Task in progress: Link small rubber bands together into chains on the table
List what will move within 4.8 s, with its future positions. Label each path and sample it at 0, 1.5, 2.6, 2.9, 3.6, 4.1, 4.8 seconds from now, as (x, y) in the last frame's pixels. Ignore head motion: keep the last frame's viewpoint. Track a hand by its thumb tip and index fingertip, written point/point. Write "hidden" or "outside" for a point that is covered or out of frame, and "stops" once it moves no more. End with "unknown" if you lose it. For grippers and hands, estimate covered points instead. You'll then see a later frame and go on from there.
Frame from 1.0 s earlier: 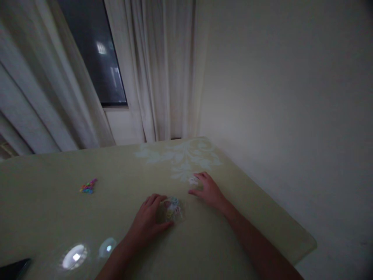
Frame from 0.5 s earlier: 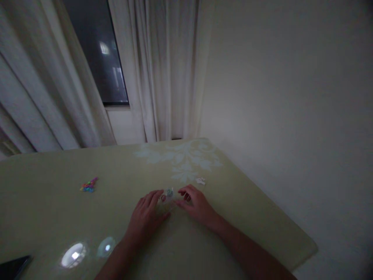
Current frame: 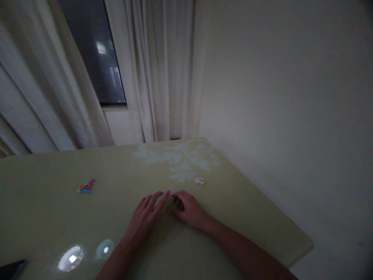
bunch of small colorful rubber bands: (171, 202) (171, 210) (173, 207) (170, 205) (171, 207) (169, 208) (171, 204)
left hand: (155, 207)/(168, 192) (167, 217)/(171, 209) (169, 218)/(169, 200) (170, 210)/(173, 204) (163, 216)/(166, 203) (165, 215)/(171, 205) (163, 204)/(168, 200)
right hand: (171, 214)/(170, 199) (167, 217)/(164, 210) (171, 218)/(169, 200) (171, 208)/(168, 207) (176, 213)/(174, 196) (170, 213)/(167, 206) (177, 200)/(170, 200)

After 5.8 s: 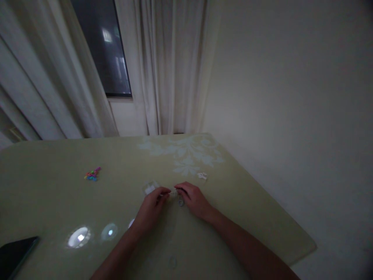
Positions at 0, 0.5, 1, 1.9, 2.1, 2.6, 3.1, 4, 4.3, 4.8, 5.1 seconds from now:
left hand: (167, 194)/(171, 193) (170, 254)/(177, 245) (171, 215)/(176, 219) (171, 195)/(175, 196) (171, 194)/(174, 191) (166, 194)/(172, 187) (169, 207)/(172, 192) (170, 194)/(174, 189) (168, 195)/(172, 190) (174, 203)/(178, 196) (172, 198)/(176, 200)
right hand: (178, 191)/(173, 189) (176, 210)/(176, 187) (177, 197)/(173, 193) (174, 196)/(173, 197) (174, 193)/(171, 193) (178, 188)/(175, 188) (170, 208)/(168, 190) (177, 192)/(171, 190) (176, 198)/(173, 187) (175, 200)/(171, 196) (175, 197)/(173, 198)

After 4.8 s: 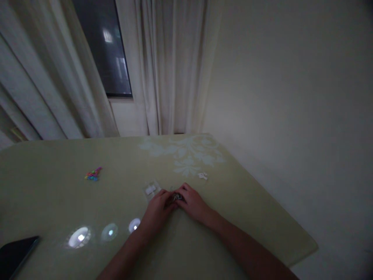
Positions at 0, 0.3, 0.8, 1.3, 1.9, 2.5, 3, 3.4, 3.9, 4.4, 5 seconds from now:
pale blue rubber band chain: hidden hidden hidden hidden hidden hidden hidden (179, 198) (177, 204) (173, 196) (165, 193)
left hand: (175, 203)/(178, 196) (173, 198)/(176, 200) (168, 196)/(172, 195) (163, 196)/(165, 197) (164, 179)/(172, 174) (164, 205)/(175, 198) (172, 204)/(177, 203) (169, 203)/(175, 201) (174, 206)/(180, 202) (169, 198)/(170, 197) (164, 193)/(164, 190)
right hand: (176, 200)/(172, 196) (176, 197)/(174, 198) (177, 193)/(173, 191) (180, 190)/(178, 188) (178, 196)/(174, 195) (183, 195)/(181, 194) (185, 205)/(184, 204) (182, 198)/(183, 198) (177, 204)/(177, 203) (177, 198)/(177, 199) (173, 207)/(173, 205)

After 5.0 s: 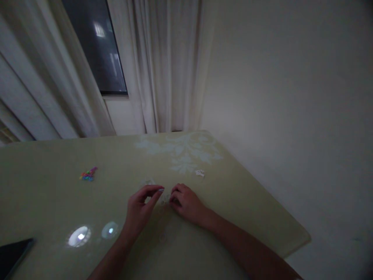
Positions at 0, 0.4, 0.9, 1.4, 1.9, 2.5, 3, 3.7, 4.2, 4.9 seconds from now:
pale blue rubber band chain: (161, 191) (162, 192) (166, 196) (173, 199) (167, 196) (166, 192) (166, 195) (171, 198) (159, 190) (163, 193)
left hand: (161, 191)/(161, 188) (161, 192)/(164, 189) (164, 194)/(167, 192) (169, 200)/(174, 198) (163, 195)/(166, 193) (163, 193)/(167, 190) (164, 194)/(169, 192) (169, 197)/(173, 194) (158, 190)/(160, 187) (162, 192)/(164, 190)
right hand: (170, 205)/(170, 202) (173, 204)/(173, 201) (176, 203)/(176, 202) (172, 199)/(175, 201) (179, 199)/(178, 197) (172, 197)/(173, 197) (175, 200)/(175, 199) (172, 196)/(173, 201) (184, 189)/(184, 188) (181, 189)/(182, 189)

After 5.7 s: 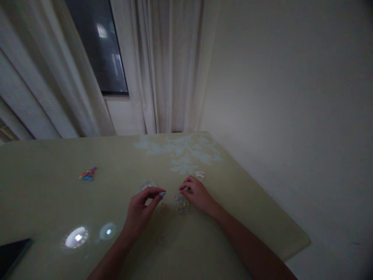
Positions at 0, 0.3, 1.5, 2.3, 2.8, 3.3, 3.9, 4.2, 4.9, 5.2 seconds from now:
small clear plastic box: (148, 185) (148, 185) (148, 185) (148, 185) (150, 193) (154, 200) stops
pale blue rubber band chain: (163, 194) (163, 193) (170, 199) (139, 182) (141, 188) (144, 197) (142, 202) stops
left hand: (162, 194)/(163, 192) (162, 193)/(163, 192) (167, 201)/(171, 199) (140, 183)/(141, 180) (144, 189)/(145, 187) (146, 196)/(149, 195) (147, 194)/(146, 196) (147, 193)/(147, 195) (145, 195)/(150, 192) (147, 193)/(148, 192)
right hand: (181, 193)/(179, 191) (180, 197)/(179, 196) (171, 200)/(175, 197) (173, 201)/(172, 199) (172, 203)/(170, 203) (172, 204)/(170, 203) (175, 201)/(172, 199) (176, 200)/(173, 198) (166, 215)/(164, 211) (166, 214)/(164, 210)

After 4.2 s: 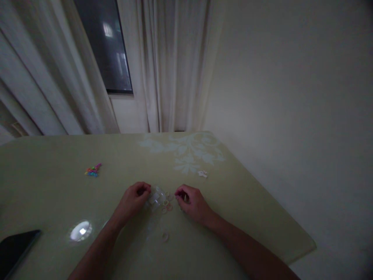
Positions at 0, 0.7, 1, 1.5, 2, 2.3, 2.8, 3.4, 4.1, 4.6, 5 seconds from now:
small pink rubber band: (170, 208) (167, 209) (166, 209) (167, 207) hidden hidden hidden (173, 198) (157, 187) (147, 181) (152, 185)
left hand: (150, 191)/(150, 193) (147, 192)/(152, 190) (150, 191)/(151, 190) (149, 190)/(150, 190) (166, 203)/(167, 206) (163, 206)/(165, 210) (164, 202)/(167, 205) (169, 200)/(173, 199) (155, 188)/(157, 187) (148, 181)/(147, 180) (149, 186)/(152, 187)
right hand: (178, 198)/(175, 197) (168, 213)/(166, 209) (168, 212)/(167, 208) (169, 211)/(166, 208) (169, 212)/(168, 207) (171, 211)/(170, 208) (174, 209)/(174, 208) (172, 202)/(175, 203) (185, 180)/(186, 184) (181, 192)/(181, 191) (174, 202)/(171, 197)

